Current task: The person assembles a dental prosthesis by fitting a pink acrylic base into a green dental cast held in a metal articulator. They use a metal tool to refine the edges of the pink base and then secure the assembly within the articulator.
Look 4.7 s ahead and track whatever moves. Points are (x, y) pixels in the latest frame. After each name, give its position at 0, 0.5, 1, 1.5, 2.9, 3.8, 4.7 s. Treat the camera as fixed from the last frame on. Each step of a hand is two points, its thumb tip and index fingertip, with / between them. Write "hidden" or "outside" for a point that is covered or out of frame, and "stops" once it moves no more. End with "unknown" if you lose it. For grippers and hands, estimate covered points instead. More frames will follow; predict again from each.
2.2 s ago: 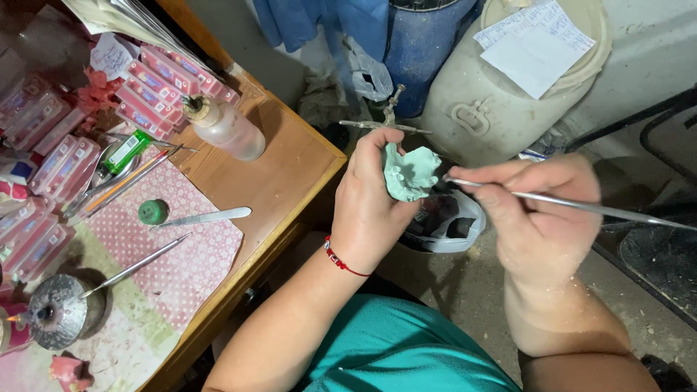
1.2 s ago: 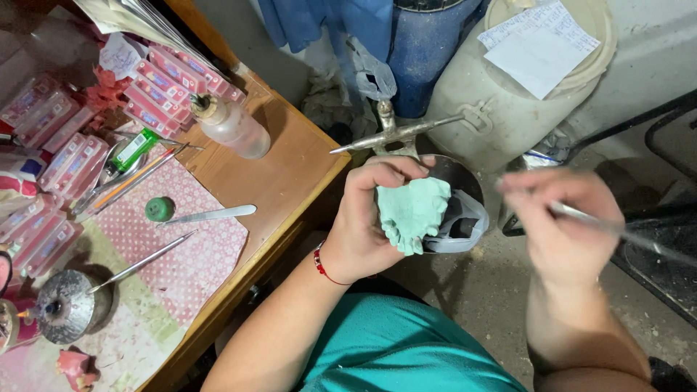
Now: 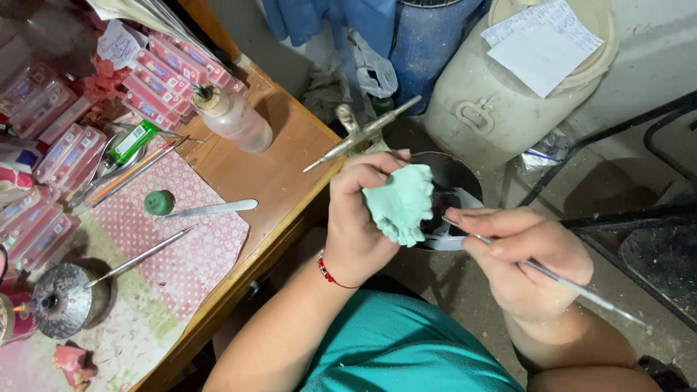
green dental cast on metal articulator: (395, 196) (397, 206) (393, 206) (396, 211) (400, 185) (393, 214) (360, 250)
thin metal carving tool: (542, 271) (528, 284) (521, 269) (510, 278) (516, 290) (523, 176) (528, 161)
left hand: (424, 208)/(382, 183) (427, 238)/(377, 195) (422, 230)/(377, 196) (428, 246)/(375, 197) (437, 214)/(388, 179) (421, 230)/(379, 168) (364, 284)/(349, 223)
right hand: (460, 243)/(498, 250) (445, 280)/(483, 274) (436, 259)/(467, 262) (450, 283)/(480, 274) (422, 244)/(456, 256) (477, 187)/(487, 185) (506, 169)/(514, 164)

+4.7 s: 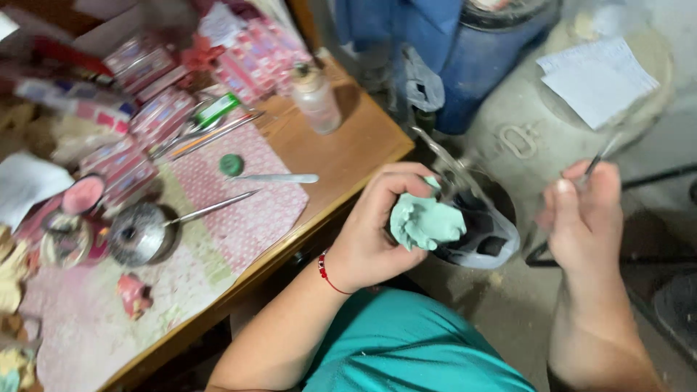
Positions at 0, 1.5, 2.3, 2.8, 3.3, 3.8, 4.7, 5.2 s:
green dental cast on metal articulator: (429, 217) outside outside stops
thin metal carving tool: (591, 167) hidden (306, 149) stops
pink denture base with teeth: (133, 295) (133, 295) (138, 294) (148, 292) (95, 316) (111, 313) (114, 317) (69, 283)
metal wax spatula with round handle: (212, 207) (212, 207) (212, 207) (212, 207) (212, 207) (232, 205) (168, 212) (188, 209)
left hand: (429, 248)/(422, 193) outside outside (45, 389)/(14, 361) (103, 328)/(95, 321) (104, 316)/(100, 316) (96, 317)/(102, 315) (57, 279)/(66, 270)
right hand: (560, 180)/(569, 176) (362, 156)/(358, 160) (160, 287)/(151, 283) (163, 287)/(172, 283) (188, 270)/(186, 262) (249, 200)/(247, 209) (156, 208)/(167, 205) (175, 204)/(182, 204)

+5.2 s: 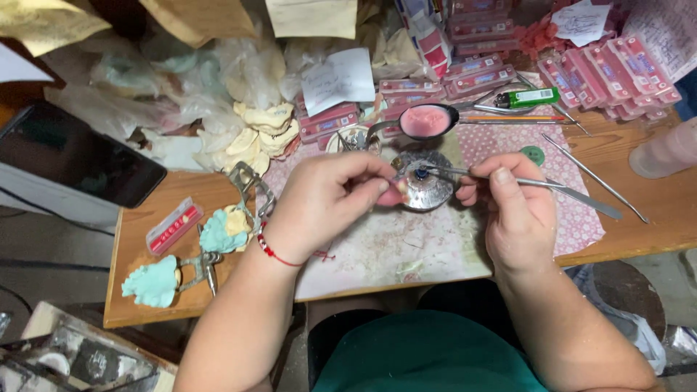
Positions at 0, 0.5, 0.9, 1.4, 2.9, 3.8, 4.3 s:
pink denture base with teeth: (390, 193) (388, 199) (387, 204) (383, 205) (385, 209) (389, 209) (386, 215)
metal wax spatula with round handle: (501, 179) (497, 182) (498, 181) (498, 182) (497, 181) (508, 195) (483, 208)
left hand: (384, 184)/(396, 180) (387, 187)/(395, 182) (382, 188)/(394, 189) (375, 190)/(393, 190) (379, 193)/(390, 198) (384, 192)/(393, 196) (387, 198)/(394, 202)
right hand: (497, 169)/(482, 170) (495, 175)/(481, 173) (497, 176)/(486, 171) (497, 177)/(486, 172) (493, 180)/(486, 174) (503, 194)/(482, 185) (487, 210)/(466, 205)

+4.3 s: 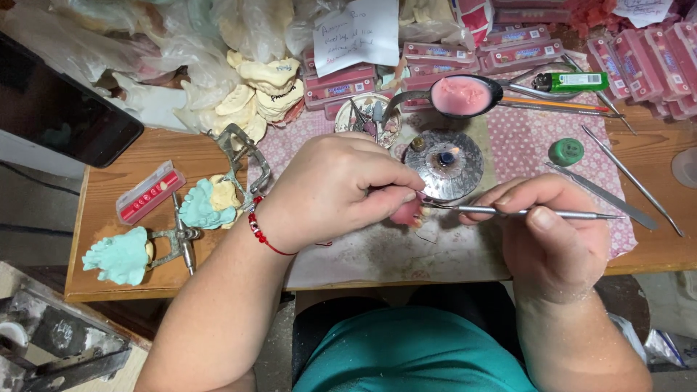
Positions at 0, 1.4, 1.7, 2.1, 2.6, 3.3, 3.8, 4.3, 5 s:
metal wax spatula with round handle: (525, 212) (527, 201) (529, 197) (524, 206) (523, 205) (543, 174) stops
right hand: (533, 217)/(504, 207) (546, 202)/(518, 194) (553, 195)/(520, 188) (537, 209)/(508, 198) (538, 205)/(508, 197) (557, 168)/(519, 159) (545, 164)/(516, 161) stops

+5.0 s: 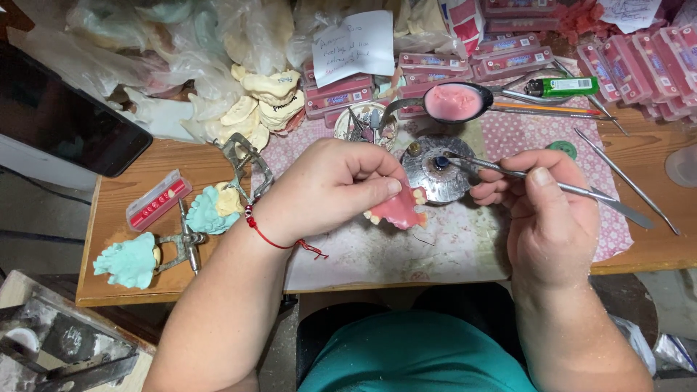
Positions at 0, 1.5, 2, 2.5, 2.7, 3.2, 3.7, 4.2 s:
pink denture base with teeth: (396, 206) (397, 220) stops
metal wax spatula with round handle: (529, 177) (515, 221) (519, 227) (526, 224) (523, 229) (524, 227) (544, 198) (533, 153)
left hand: (396, 187)/(406, 190) (397, 198)/(406, 202) stops
right hand: (534, 170)/(511, 165) (520, 225)/(502, 218) (520, 228)/(504, 223) (526, 228)/(510, 222) (526, 236)/(509, 228) (525, 230)/(509, 225) (540, 194)/(529, 189) (530, 151)/(519, 136)

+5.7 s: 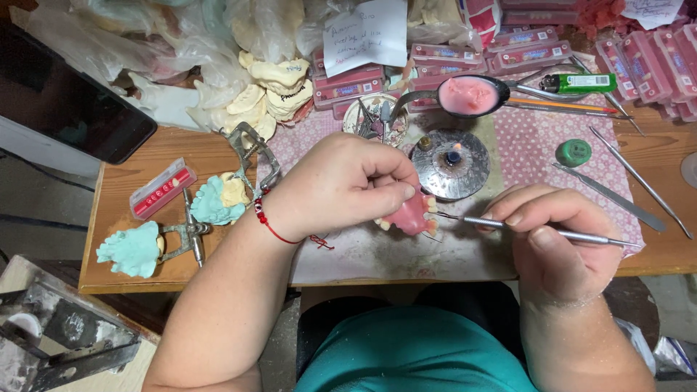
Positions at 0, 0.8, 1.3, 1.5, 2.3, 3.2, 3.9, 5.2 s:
pink denture base with teeth: (408, 213) (407, 215) (408, 214) (414, 207) (422, 219) (413, 187) (424, 210) (415, 205)
metal wax spatula with round handle: (538, 230) (539, 226) (561, 188) (543, 155) (545, 177) (538, 177) (539, 178) (537, 213)
left hand: (408, 192)/(412, 201) (409, 193)/(414, 204) (411, 193)/(415, 200) (420, 185)/(422, 197) (425, 193)/(440, 195) (396, 168)/(413, 164) (422, 188)/(434, 185) (413, 183)/(426, 183)
right hand: (536, 230)/(516, 225) (535, 229)/(518, 221) (552, 182)/(533, 164) (544, 158)/(528, 136) (550, 163)/(520, 163) (532, 166)/(517, 163) (547, 164)/(521, 166) (545, 213)/(517, 209)

